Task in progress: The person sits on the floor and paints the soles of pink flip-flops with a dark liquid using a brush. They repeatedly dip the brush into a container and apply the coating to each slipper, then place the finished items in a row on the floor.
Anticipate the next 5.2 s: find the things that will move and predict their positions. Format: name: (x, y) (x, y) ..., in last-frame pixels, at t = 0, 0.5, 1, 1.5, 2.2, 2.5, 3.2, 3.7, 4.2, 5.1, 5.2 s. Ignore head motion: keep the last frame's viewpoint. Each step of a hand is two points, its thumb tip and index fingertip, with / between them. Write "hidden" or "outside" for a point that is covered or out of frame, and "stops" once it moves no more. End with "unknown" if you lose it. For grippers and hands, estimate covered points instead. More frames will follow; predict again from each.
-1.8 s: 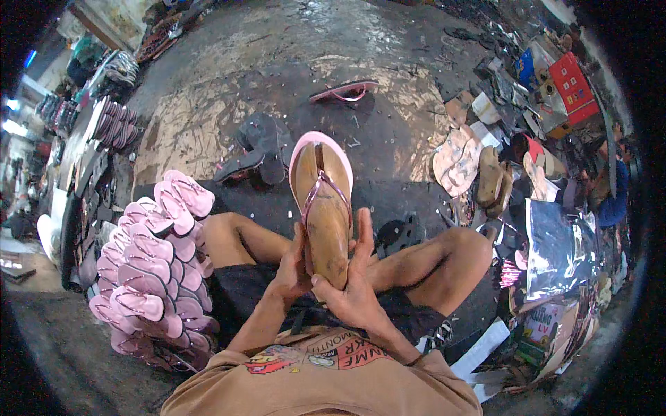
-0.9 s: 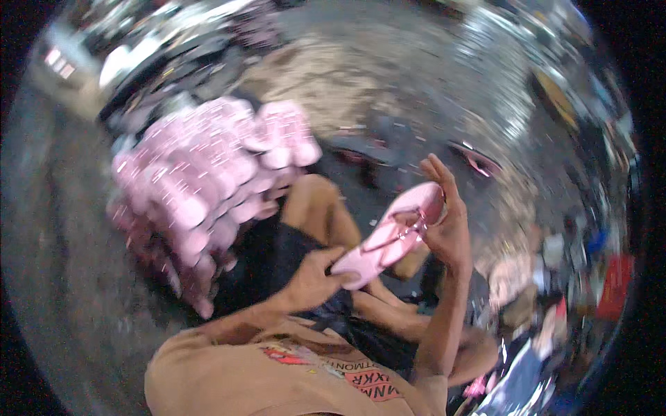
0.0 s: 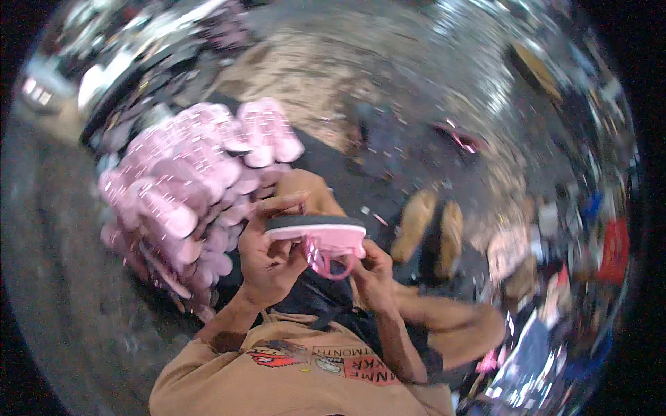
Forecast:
pink flip-flop: (316, 237) (405, 292) (373, 245) (338, 181) (375, 224) (371, 229) (395, 278) (430, 303) (419, 238) (405, 222) (406, 221)
wooden shoe last: (450, 239) (450, 239) (450, 239) (430, 254) (396, 242) (377, 241) (372, 290) (414, 310) (414, 254) (409, 243) (411, 241)
left hand: (312, 252)/(294, 194) (400, 297)/(422, 273) (391, 233)/(394, 202) (330, 147)/(311, 122) (389, 189)/(386, 171) (360, 237)/(375, 235) (357, 335)/(390, 305) (380, 356)/(422, 287) (406, 274)/(403, 238) (378, 237)/(398, 239) (380, 233)/(400, 237)
right hand: (342, 261)/(345, 243) (413, 310)/(431, 283) (431, 249)/(450, 234) (437, 290)/(440, 267) (388, 281)/(416, 255) (362, 281)/(388, 257) (380, 309)/(369, 324) (408, 298)/(396, 274) (366, 303)/(432, 258) (375, 294)/(445, 256) (378, 292)/(445, 255)

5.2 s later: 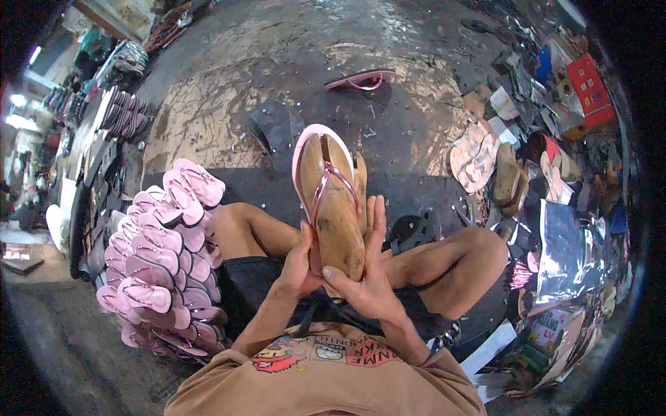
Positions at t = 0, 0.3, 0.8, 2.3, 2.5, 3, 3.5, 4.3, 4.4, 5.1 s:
pink flip-flop: (326, 192) (301, 188) (366, 237) hidden hidden hidden hidden hidden hidden hidden
pink flip-flop: (277, 125) (277, 125) (277, 125) (299, 244) (319, 260) (324, 275) (268, 196) (284, 222) (287, 216) (320, 275)
wooden shoe last: (334, 210) (387, 191) (390, 177) stops
wooden shoe last: (360, 185) (360, 185) (360, 185) (360, 185) (360, 185) (360, 185) (350, 192) (302, 231) (302, 226) (318, 298)
left hand: (303, 218)/(334, 209) (278, 198)/(321, 198) (359, 290)/(372, 262) (277, 257)/(275, 240) (301, 269)/(305, 251) (303, 276)/(307, 262) (229, 170)/(243, 150) (256, 185)/(261, 156) (253, 186)/(274, 162) (279, 306)/(316, 290)
right hand: (321, 276)/(375, 205) (374, 218)/(406, 181) (361, 197)/(364, 130) (337, 244)/(335, 210) (338, 263)/(333, 236) (330, 277)/(323, 252) (352, 219)/(365, 188) (315, 278)/(327, 237) (314, 272)/(327, 232) (350, 302)/(346, 325)

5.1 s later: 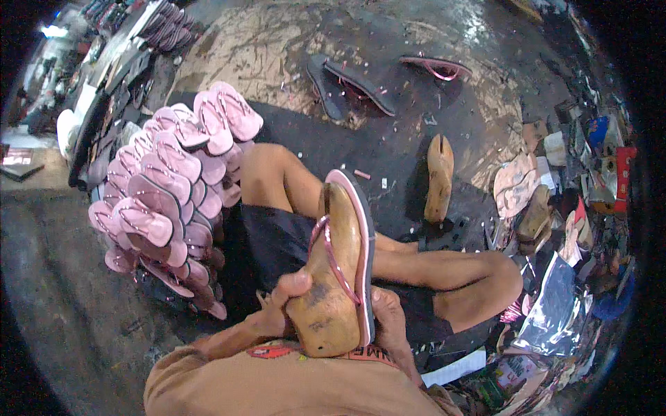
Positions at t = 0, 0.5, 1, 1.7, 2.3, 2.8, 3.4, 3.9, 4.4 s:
pink flip-flop: (352, 258) (388, 223) (386, 219) (371, 171) (336, 185) (347, 193) (125, 275) (147, 266) (147, 266)
pink flip-flop: (360, 88) (360, 88) (360, 88) (360, 88) (360, 88) (360, 88) (356, 84) (281, 187) (358, 248)
wooden shoe last: (331, 276) (375, 242) (393, 236) (362, 186) (404, 154) stops
left hand: (301, 281)/(339, 270) (385, 289)/(369, 217) (359, 257)/(357, 252) (340, 207)/(353, 188) (312, 220)/(306, 171) (294, 214)/(298, 199) (146, 288)/(145, 285) (251, 217)/(222, 170) (341, 248)/(350, 219)
right hand: (370, 293)/(357, 314) (372, 265)/(368, 257) (394, 323)/(378, 249) (342, 252)/(408, 195) (370, 197)/(418, 148) (389, 186)/(388, 172) (378, 100)/(389, 90) (341, 206)/(344, 196) (379, 255)/(385, 227)

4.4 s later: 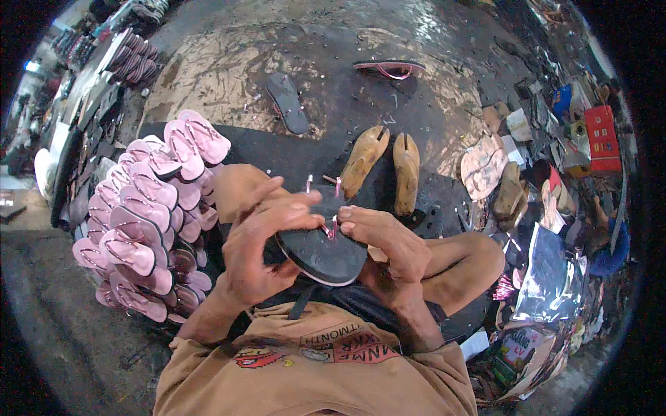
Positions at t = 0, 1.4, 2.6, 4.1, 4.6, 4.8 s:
pink flip-flop: (323, 241) (277, 189) (348, 241) (356, 159) (293, 147) (285, 143)
wooden shoe last: (363, 161) (302, 208) (321, 261) (353, 182) (290, 183) (288, 197)
left hand: (310, 246)/(311, 216) (270, 151)/(273, 120) (299, 305)/(319, 229) (320, 199)/(333, 193) (260, 177)/(266, 169) (256, 174)/(259, 167)
right hand: (349, 249)/(346, 220) (311, 256)/(330, 211) (338, 267)/(320, 274) (326, 239)/(388, 176) (290, 235)/(317, 188) (285, 235)/(309, 195)

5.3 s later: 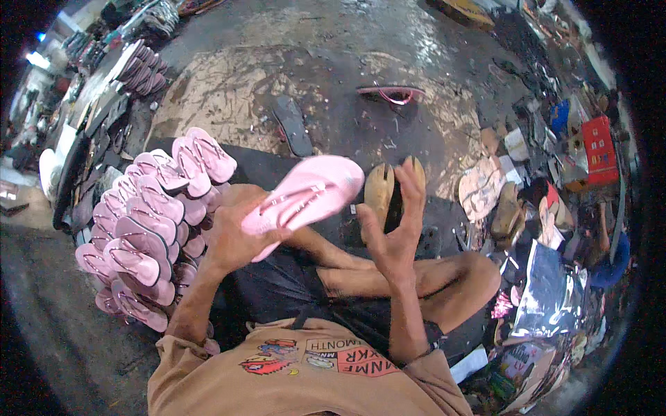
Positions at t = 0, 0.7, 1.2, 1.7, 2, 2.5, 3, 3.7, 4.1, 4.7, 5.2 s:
pink flip-flop: (302, 203) (282, 243) (128, 294) stops
pink flip-flop: (291, 126) (291, 126) (298, 119) (322, 226) (372, 260) (374, 261) (298, 197) (285, 193) (309, 202) (325, 239) (346, 263)
wooden shoe last: (415, 182) (415, 182) (415, 182) (415, 182) (415, 182) (415, 182) (409, 188) (323, 235) (323, 216) (308, 255) (327, 284)
left hand: (288, 235)/(273, 202) (263, 269)/(253, 239) (139, 305)/(129, 311) (303, 235)/(302, 213) (350, 269)/(357, 256) (349, 261)/(360, 248) (267, 157)/(267, 131) (264, 159)/(266, 142) (294, 167)/(298, 149) (278, 234)/(316, 236) (309, 313)/(338, 245)
right hand: (361, 209)/(393, 171) (312, 222)/(311, 206) (314, 139)/(322, 130) (345, 233)/(351, 205) (372, 273)/(377, 243) (369, 264)/(379, 241) (400, 203)/(419, 187) (345, 278)/(360, 239) (332, 259)/(349, 225) (345, 261)/(323, 267) (329, 282)/(317, 285)

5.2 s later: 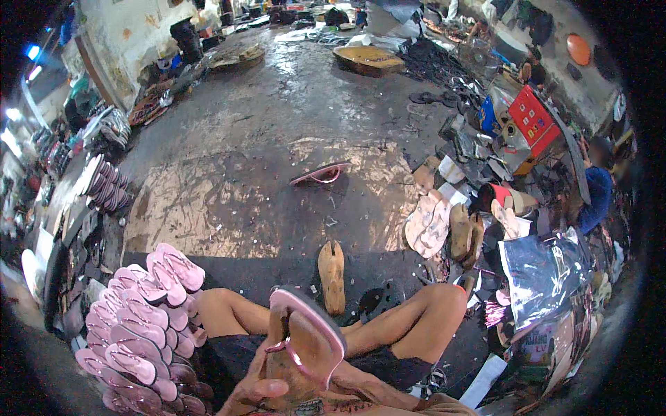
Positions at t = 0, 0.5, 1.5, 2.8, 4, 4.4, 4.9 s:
pink flip-flop: (308, 335) (314, 277) (292, 277) (326, 303) (118, 378) stops
pink flip-flop: (321, 173) (321, 173) (321, 173) (321, 173) (281, 241) (277, 314) (309, 296)
wooden shoe last: (300, 356) (318, 298) (300, 292) hidden (370, 275) stops
left hand: (280, 376)/(296, 322) (298, 314)/(295, 296) (269, 292)/(302, 287) (301, 334)/(285, 301) (172, 343)/(137, 329) (283, 320)/(285, 300) (299, 308)/(299, 287)
right hand: (308, 354)/(298, 360) (307, 360)/(341, 296) (303, 346)/(333, 287) (330, 275)/(321, 259) (350, 252)/(348, 231) (322, 317)/(320, 296) (318, 313)/(317, 287)

